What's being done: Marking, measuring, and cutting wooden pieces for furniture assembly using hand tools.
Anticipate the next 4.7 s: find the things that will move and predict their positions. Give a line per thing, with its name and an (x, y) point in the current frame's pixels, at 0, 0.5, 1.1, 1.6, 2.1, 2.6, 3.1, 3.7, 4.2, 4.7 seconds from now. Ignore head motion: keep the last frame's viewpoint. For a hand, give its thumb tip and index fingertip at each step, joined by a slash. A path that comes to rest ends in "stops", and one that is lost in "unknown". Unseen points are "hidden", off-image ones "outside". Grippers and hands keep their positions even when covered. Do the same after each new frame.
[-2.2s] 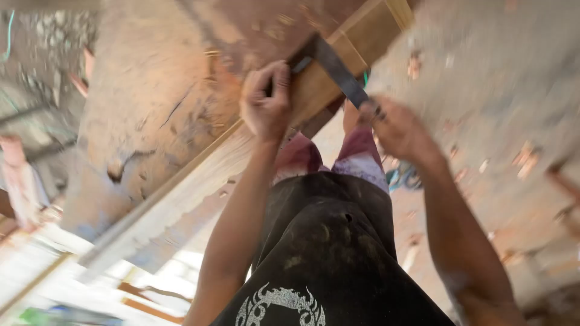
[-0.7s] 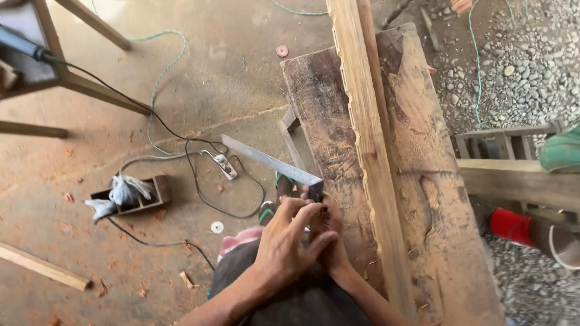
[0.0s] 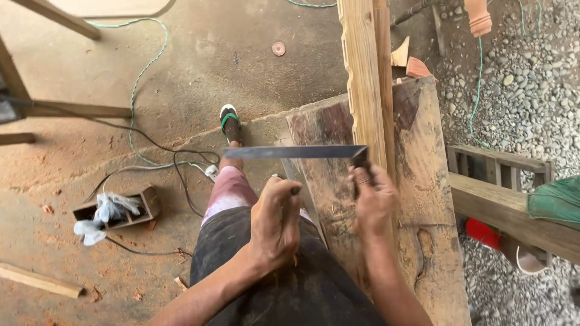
steel try square with black handle: (317, 151) (350, 54) (343, 0) (352, 16) outside outside outside outside outside outside
left hand: (297, 195)/(295, 186) (232, 59)/(226, 57) outside outside outside outside outside outside outside outside
right hand: (358, 169)/(353, 167) (395, 56)/(392, 52) (396, 1)/outside (394, 21)/(393, 20) outside outside outside outside stops

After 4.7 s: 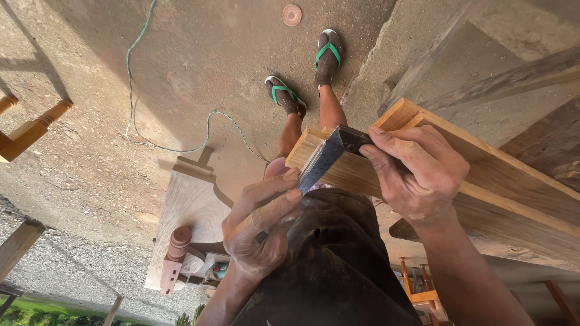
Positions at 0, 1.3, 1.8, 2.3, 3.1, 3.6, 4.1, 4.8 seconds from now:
steel try square with black handle: (325, 156) (340, 181) (315, 210) (300, 221) (316, 197) hidden hidden (291, 201)
clear ballpoint pen with black cap: (292, 192) (289, 151) hidden hidden hidden hidden hidden (248, 213)
long scalloped wooden rail with mortise slots: (485, 218) (500, 242) (544, 270) (520, 262) (391, 155) hidden hidden (466, 234)
left hand: (303, 208)/(298, 196) (306, 155)/(296, 167) (298, 146)/(298, 156) (296, 148)/(296, 166) (310, 221)/(312, 190) (371, 117)/(362, 110) (316, 174)/(315, 156) (279, 207)/(283, 200)
right hand: (362, 148)/(374, 131) (395, 169)/(410, 157) (375, 192)/(380, 175) (351, 200)/(354, 185) (340, 216)/(341, 199) (253, 191)/(248, 182) (321, 162)/(315, 151) (359, 209)/(365, 192)

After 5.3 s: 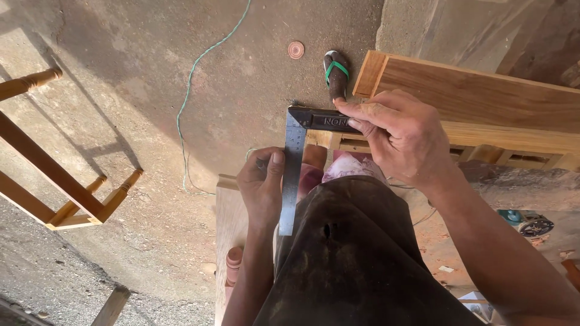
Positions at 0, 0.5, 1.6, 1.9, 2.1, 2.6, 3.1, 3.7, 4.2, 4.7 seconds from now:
steel try square with black handle: (295, 142) (297, 141) (295, 142) (293, 141) (292, 141) (294, 144) (295, 134) (295, 125) stops
clear ballpoint pen with black cap: (261, 165) (271, 168) (269, 171) (266, 172) (259, 178) (234, 198) (279, 199) (291, 176) stops
left hand: (278, 155)/(283, 155) (290, 160)/(295, 154) (287, 161)/(292, 156) (286, 158)/(288, 150) (247, 174)/(250, 158) (248, 194)/(255, 173) (291, 190)/(279, 191) (306, 176)/(292, 170) (308, 172)/(295, 169) (306, 167)/(294, 168)

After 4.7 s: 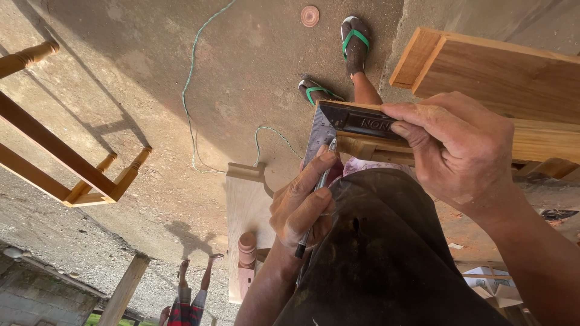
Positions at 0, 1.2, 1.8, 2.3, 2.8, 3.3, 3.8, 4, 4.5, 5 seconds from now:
steel try square with black handle: (322, 131) (323, 135) (321, 134) (322, 138) (321, 138) (317, 150) stops
clear ballpoint pen with black cap: (316, 196) (291, 156) (288, 158) (289, 157) (287, 156) (250, 232) (250, 238) (282, 219) (322, 210) (321, 203)
left hand: (334, 186)/(320, 189) (321, 150)/(312, 137) (317, 152)/(312, 133) (317, 154)/(311, 133) (316, 154)/(311, 135) (246, 225)/(252, 189) (256, 242)/(251, 205) (290, 225)/(277, 202) (340, 211)/(331, 207) (336, 201)/(328, 200)
right hand: (394, 119)/(391, 107) (393, 119)/(388, 107) (387, 118)/(384, 109) (410, 122)/(394, 116) (404, 126)/(393, 118) (402, 130)/(391, 121) (403, 131)/(393, 120) (397, 127)/(387, 116) (400, 129)/(388, 118) (396, 125)/(387, 118)

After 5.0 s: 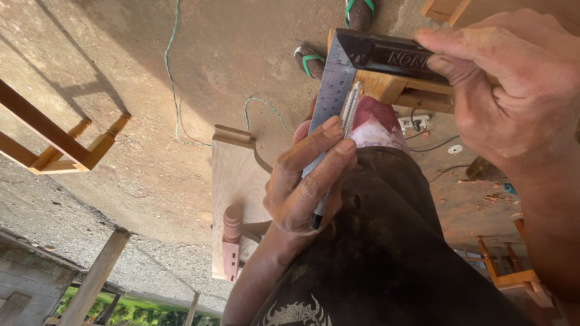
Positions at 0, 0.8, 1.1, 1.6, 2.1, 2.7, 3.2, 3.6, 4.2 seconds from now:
steel try square with black handle: (335, 83) (337, 80) (334, 82) (329, 85) (334, 84) (335, 87) (333, 92) (333, 54) outside
clear ballpoint pen with black cap: (338, 153) (345, 144) (353, 145) (360, 125) (362, 138) (364, 147) (364, 157) (352, 274) (389, 213)
left hand: (356, 153)/(350, 147) (355, 145)/(360, 135) (371, 151)/(378, 141) (382, 155)/(394, 140) (390, 157)/(397, 141) (394, 157)/(399, 145) (391, 164)/(398, 149) (367, 246)/(364, 219) (384, 203)/(394, 169)
right hand: (443, 54)/(434, 43) (445, 60)/(437, 44) (446, 63)/(435, 46) (445, 62)/(435, 47) (438, 54)/(434, 43) (442, 59)/(435, 43) (439, 59)/(433, 44) (510, 56)/(506, 21) (578, 17)/outside

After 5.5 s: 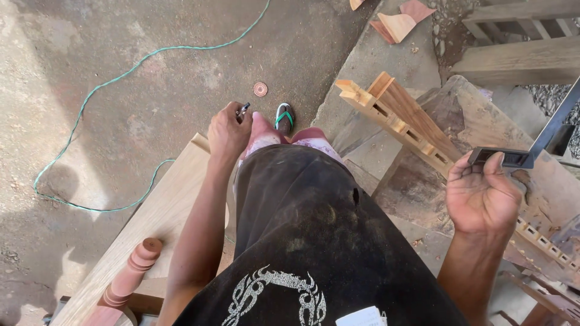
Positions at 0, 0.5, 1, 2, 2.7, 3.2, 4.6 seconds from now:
steel try square with black handle: (546, 136) (554, 161) (506, 175) (488, 149) (488, 149) hidden hidden
clear ballpoint pen with black cap: (242, 110) (230, 102) (406, 80) hidden hidden hidden hidden
long scalloped wooden rail with mortise slots: (444, 161) (444, 161) (567, 205) (511, 204) (507, 227) (449, 264) outside
left hand: (249, 113)/(244, 113) (229, 111)/(228, 108) (407, 96)/(401, 78) (401, 142)/(410, 129) (437, 158)/(427, 158) (473, 253)/(451, 242) (128, 305)/(133, 292)
right hand: (501, 155)/(498, 149) (521, 213)/(523, 207) (514, 219)/(514, 215) (479, 183)/(480, 197) (476, 179)/(441, 195) (384, 254)/(378, 274) unknown

